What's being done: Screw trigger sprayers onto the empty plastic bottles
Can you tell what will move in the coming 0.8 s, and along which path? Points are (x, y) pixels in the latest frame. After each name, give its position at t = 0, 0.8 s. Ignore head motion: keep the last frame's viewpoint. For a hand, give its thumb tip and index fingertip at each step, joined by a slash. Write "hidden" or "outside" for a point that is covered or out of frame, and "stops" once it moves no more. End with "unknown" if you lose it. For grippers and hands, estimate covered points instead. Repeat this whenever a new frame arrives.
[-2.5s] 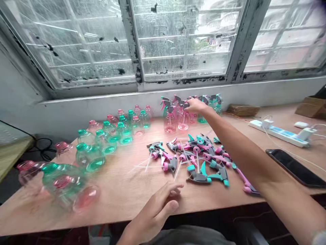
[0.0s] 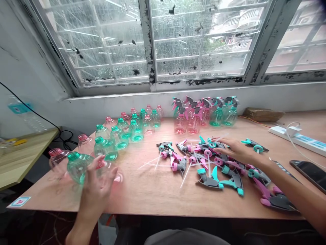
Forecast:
teal and grey trigger sprayer: (210, 144) (218, 131)
empty pink translucent bottle: (108, 176) (128, 151)
left hand: (116, 168)/(102, 155) (101, 158)/(64, 147)
right hand: (215, 150)/(210, 145) (220, 132)/(218, 124)

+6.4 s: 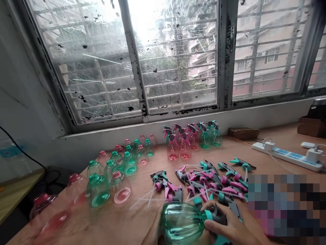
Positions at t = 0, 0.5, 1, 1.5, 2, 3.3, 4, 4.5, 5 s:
teal and grey trigger sprayer: (217, 219) (217, 220) (219, 221) stops
left hand: (179, 235)/(181, 209) outside/(179, 204) (182, 243)/(176, 202) (181, 232)/(176, 202) outside/(170, 196) outside/(165, 196) outside/(168, 196) outside/(164, 197) outside/(165, 197)
right hand: (205, 220)/(203, 213) (205, 223)/(203, 215) (207, 222)/(206, 214) (208, 227)/(206, 214) (209, 224)/(210, 218) (209, 218)/(209, 214) (210, 221)/(211, 217) stops

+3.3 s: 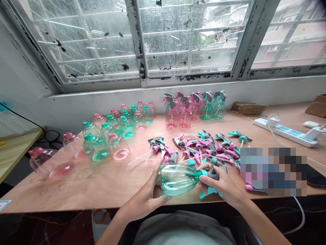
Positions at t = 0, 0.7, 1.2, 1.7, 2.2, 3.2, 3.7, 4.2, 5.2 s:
left hand: (170, 197)/(159, 158) (173, 200)/(162, 158) (170, 198)/(158, 158) (170, 199)/(159, 158) (172, 199)/(163, 159) (173, 202)/(162, 158) (173, 202)/(168, 163) (175, 208)/(161, 158) (172, 202)/(161, 159)

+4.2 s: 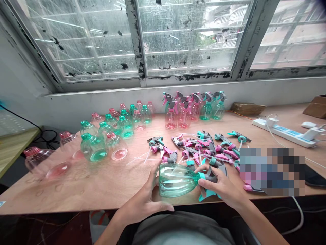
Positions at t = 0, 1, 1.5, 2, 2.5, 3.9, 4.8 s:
left hand: (174, 209)/(160, 158) (171, 203)/(160, 159) (172, 207)/(160, 159) (172, 205)/(160, 159) (172, 205)/(161, 159) (171, 201)/(163, 161) (171, 192)/(166, 162)

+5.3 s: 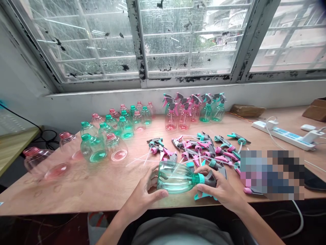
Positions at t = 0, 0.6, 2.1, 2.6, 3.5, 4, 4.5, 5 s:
left hand: (169, 189)/(166, 164) (170, 191)/(167, 168) (169, 193)/(162, 159) (169, 194)/(161, 159) (167, 194)/(160, 161) (168, 197)/(157, 159) (168, 197)/(160, 161) (168, 193)/(159, 159)
right hand: (197, 184)/(196, 176) (197, 184)/(196, 175) (196, 178)/(196, 173) (196, 181)/(197, 175) (196, 183)/(196, 176) (197, 183)/(197, 177) stops

